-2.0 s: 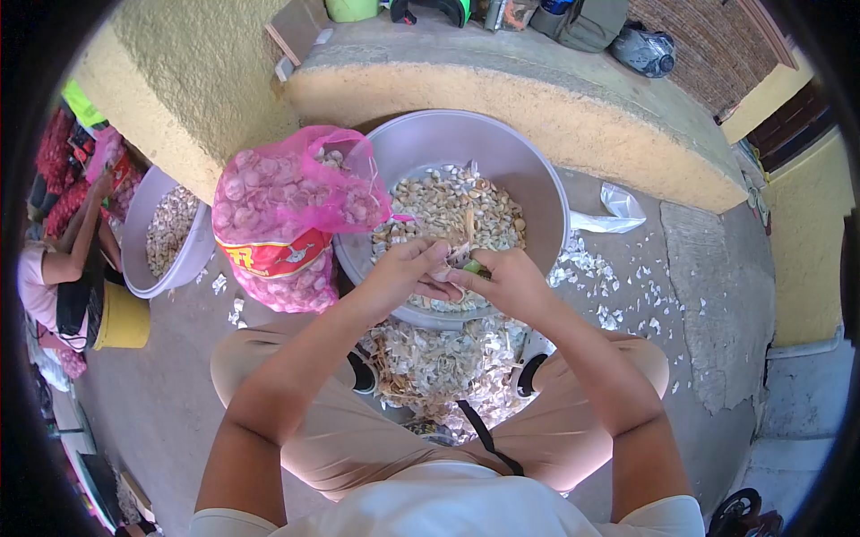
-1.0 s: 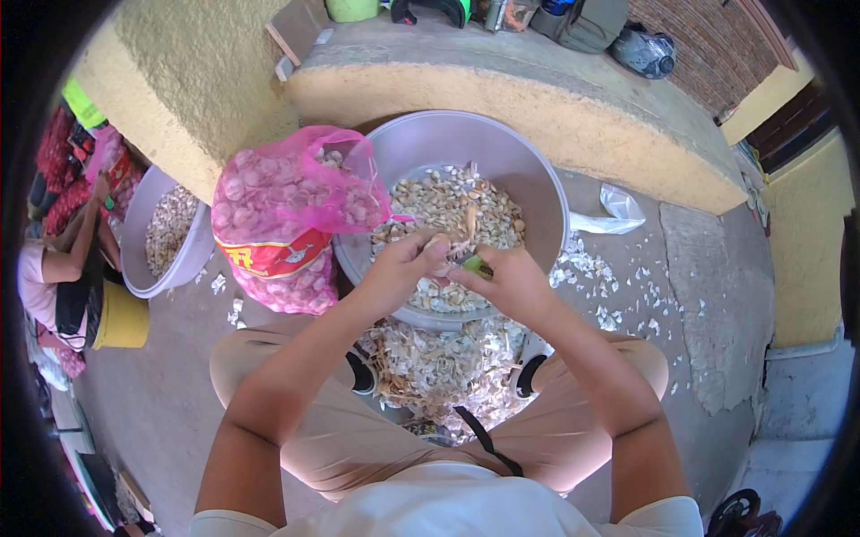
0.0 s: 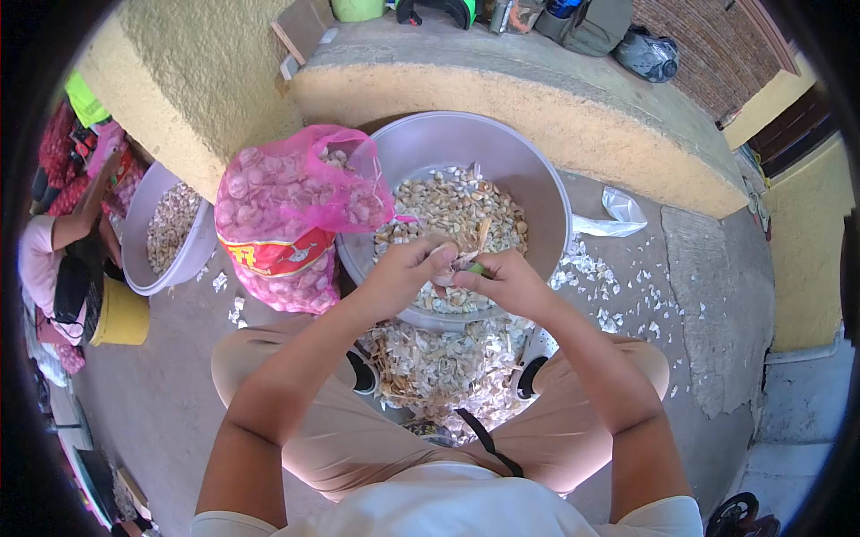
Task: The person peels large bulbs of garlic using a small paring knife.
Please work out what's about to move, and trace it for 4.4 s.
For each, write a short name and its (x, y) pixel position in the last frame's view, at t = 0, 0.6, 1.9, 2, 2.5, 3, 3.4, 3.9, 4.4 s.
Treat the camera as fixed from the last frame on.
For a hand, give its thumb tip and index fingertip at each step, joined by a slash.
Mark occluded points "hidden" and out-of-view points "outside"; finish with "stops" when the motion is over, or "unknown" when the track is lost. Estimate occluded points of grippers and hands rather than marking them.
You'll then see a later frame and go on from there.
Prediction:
garlic bulb with stem: (445, 266) (438, 250) (444, 248) (443, 246) (438, 237) (437, 239) (441, 234) (440, 234) (446, 239)
small yellow-green knife: (477, 268) (461, 312) (489, 261) (487, 259) (465, 242) (463, 242) (479, 255) (500, 274) (503, 270)
left hand: (452, 251)/(458, 253) (432, 223)/(448, 239) (462, 266)/(454, 239) (462, 263)/(452, 235) (453, 244)/(434, 213) (443, 237)/(448, 235) (450, 242)/(435, 216) (451, 246)/(443, 219) (451, 249)/(445, 225)
right hand: (454, 280)/(471, 287) (437, 324)/(465, 316) (476, 272)/(467, 235) (475, 270)/(465, 237) (459, 253)/(459, 226) (460, 252)/(457, 225) (457, 240)/(456, 224) (483, 229)/(462, 232) (477, 239)/(465, 232)

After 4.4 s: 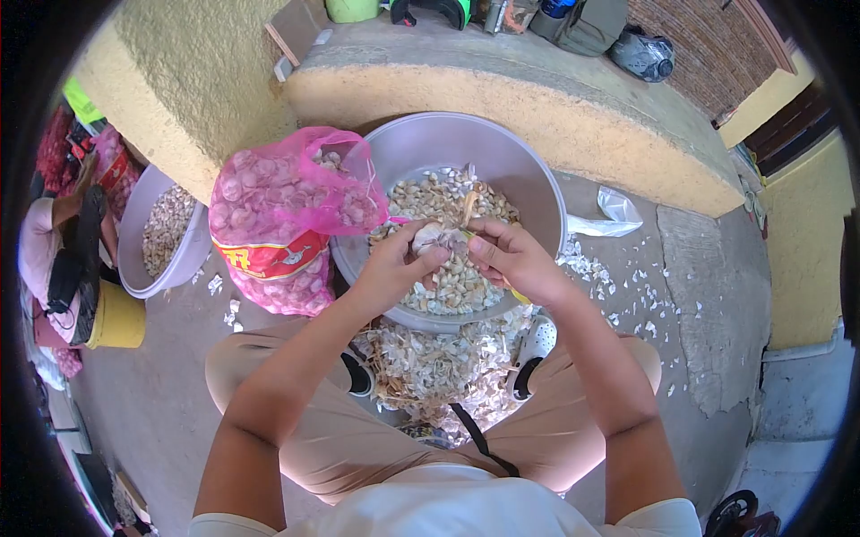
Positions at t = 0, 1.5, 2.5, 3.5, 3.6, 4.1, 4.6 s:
garlic bulb with stem: (439, 242) (437, 231) (445, 236) (454, 236) (448, 236) (402, 234) (432, 234)
small yellow-green knife: (497, 273) (473, 235) (497, 238) (495, 241) (503, 240) (465, 341) (464, 347)
left hand: (444, 251)/(439, 227) (423, 200)/(444, 219) (453, 227)/(457, 221) (446, 218)/(458, 217) (442, 222)/(454, 222) (386, 219)/(402, 222) (409, 214)/(428, 226)
right hand: (470, 242)/(459, 234) (459, 195)/(459, 225) (487, 196)/(491, 225) (497, 185)/(504, 207) (498, 185)/(507, 209) (461, 350)/(462, 330) (457, 355)/(465, 348)

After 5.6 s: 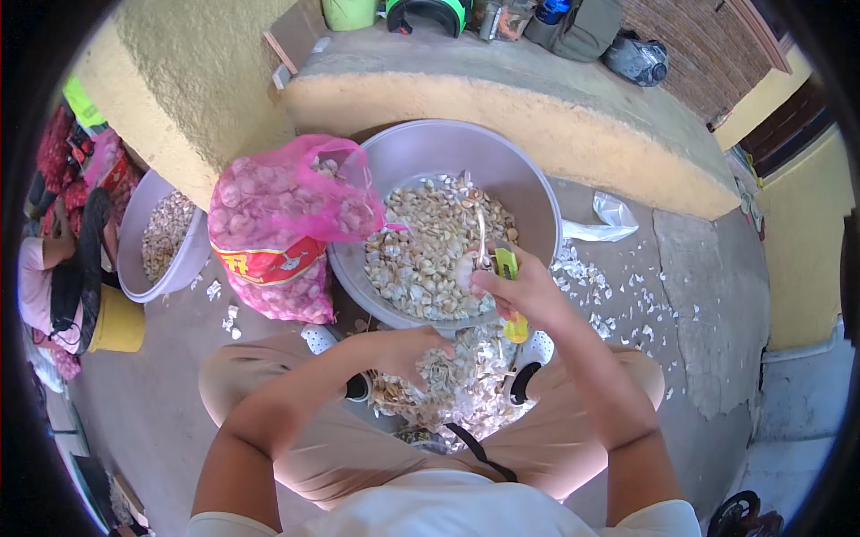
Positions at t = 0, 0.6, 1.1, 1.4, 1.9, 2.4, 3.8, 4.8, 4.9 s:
garlic bulb with stem: (472, 274) (444, 254) (444, 258) (441, 255) (439, 255) (437, 258) (428, 258) (419, 251) (424, 257)
small yellow-green knife: (509, 286) (508, 265) (480, 266) (477, 266) (473, 264) (469, 269) (462, 264) (451, 296) (464, 269)
left hand: (428, 375)/(452, 345) (439, 248)/(440, 232) (438, 279)/(452, 238) (440, 276)/(452, 238) (441, 280)/(449, 242) (439, 274)/(451, 243) (433, 238)/(421, 258) (413, 229)/(419, 231) (421, 239)/(418, 234)
right hand: (473, 277)/(477, 260) (486, 240)/(482, 241) (458, 279)/(477, 263) (457, 281)/(478, 265) (455, 277)/(479, 263) (451, 281)/(475, 270) (445, 286)/(469, 261) (431, 320)/(446, 302) (438, 286)/(460, 280)

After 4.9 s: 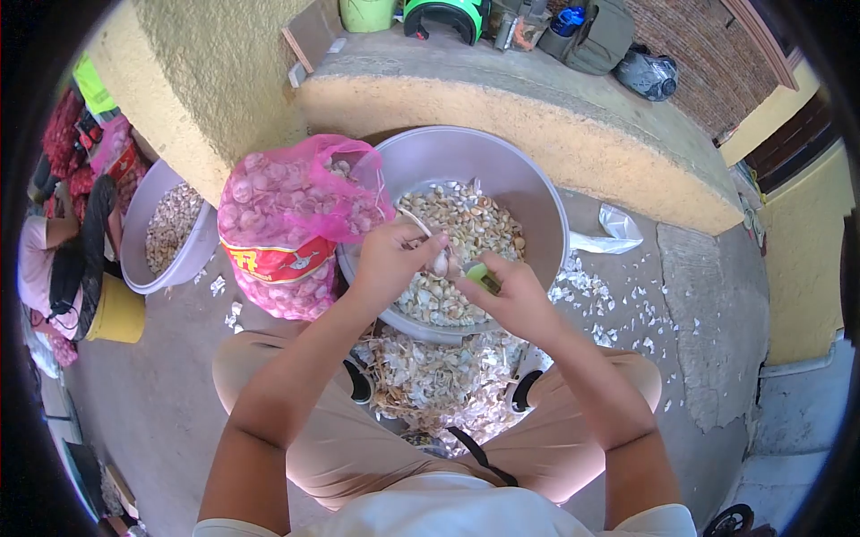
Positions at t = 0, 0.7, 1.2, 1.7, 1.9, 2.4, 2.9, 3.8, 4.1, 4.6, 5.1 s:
garlic bulb with stem: (442, 262) (455, 262) (454, 261) (454, 260) (453, 260) (454, 261) (446, 243) (448, 268) (442, 268) (436, 265) (436, 282)
small yellow-green knife: (482, 275) (485, 264) (486, 261) (487, 262) (487, 262) (486, 263) (462, 316) (481, 274) (462, 309) (471, 319) (476, 282)
left hand: (440, 244)/(436, 240) (456, 255)/(438, 258) (458, 254)/(442, 255) (456, 254)/(441, 254) (456, 255)/(440, 256) (457, 257)/(442, 257) (436, 231)/(424, 238) (450, 256)/(435, 257) (437, 245)/(427, 250) (431, 238)/(423, 257) (439, 249)/(434, 270)
right hand: (457, 291)/(477, 286) (465, 273)/(490, 277) (467, 269)/(490, 273) (468, 267)/(491, 271) (467, 269)/(489, 269) (468, 267)/(492, 271) (442, 329)/(465, 320) (463, 280)/(483, 276) (448, 318)/(466, 311) (462, 350)/(471, 320) (458, 299)/(481, 280)

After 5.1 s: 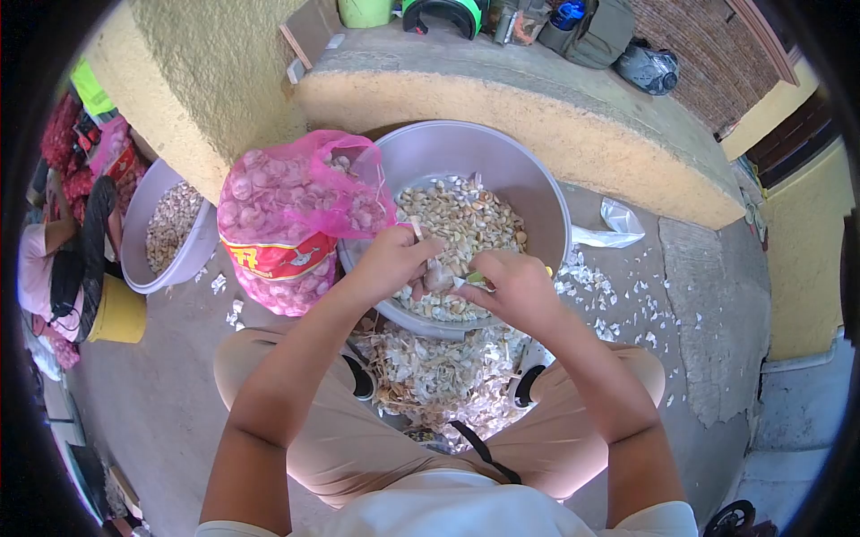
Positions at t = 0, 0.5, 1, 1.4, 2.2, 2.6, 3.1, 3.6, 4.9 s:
small yellow-green knife: (478, 277) (484, 274) (491, 264) (479, 268) (470, 281) (484, 290) (473, 271) (470, 277) (461, 280)
left hand: (440, 243)/(436, 265) (440, 223)/(447, 252) (443, 239)/(433, 261) (455, 249)/(433, 269) (444, 250)/(425, 264) (444, 228)/(447, 254) (446, 253)/(424, 270) (455, 268)/(430, 284) (445, 259)/(424, 280)
right hand: (460, 293)/(483, 274) (458, 294)/(473, 293) (466, 284)/(482, 275) (458, 284)/(484, 276) (445, 294)/(460, 250) (444, 287)/(446, 246) (458, 288)/(476, 276) (453, 293)/(473, 279) (445, 306)/(467, 277)

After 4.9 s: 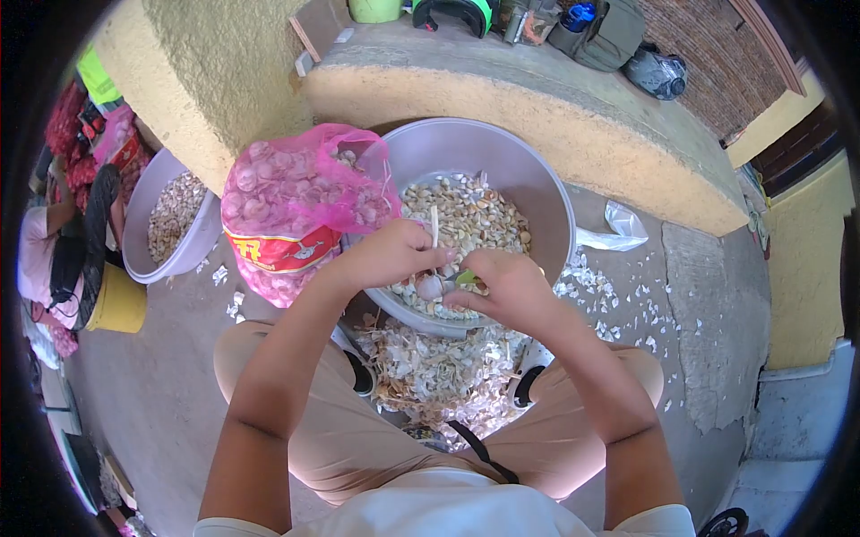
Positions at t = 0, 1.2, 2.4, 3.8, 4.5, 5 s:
garlic bulb with stem: (433, 285) (446, 293) (440, 300) (435, 284) stops
small yellow-green knife: (468, 278) (486, 282) (479, 283) (470, 273) (463, 275) (462, 285)
left hand: (452, 256)/(430, 276) (462, 258)/(438, 274) (467, 285)/(456, 285) (455, 250)/(428, 260) (460, 258)/(430, 265) (456, 249)/(429, 258)
right hand: (451, 304)/(474, 275) (464, 306)/(489, 285) (457, 317)/(482, 292) (450, 296)/(467, 271) (444, 290)/(467, 278) (448, 295)/(472, 288)

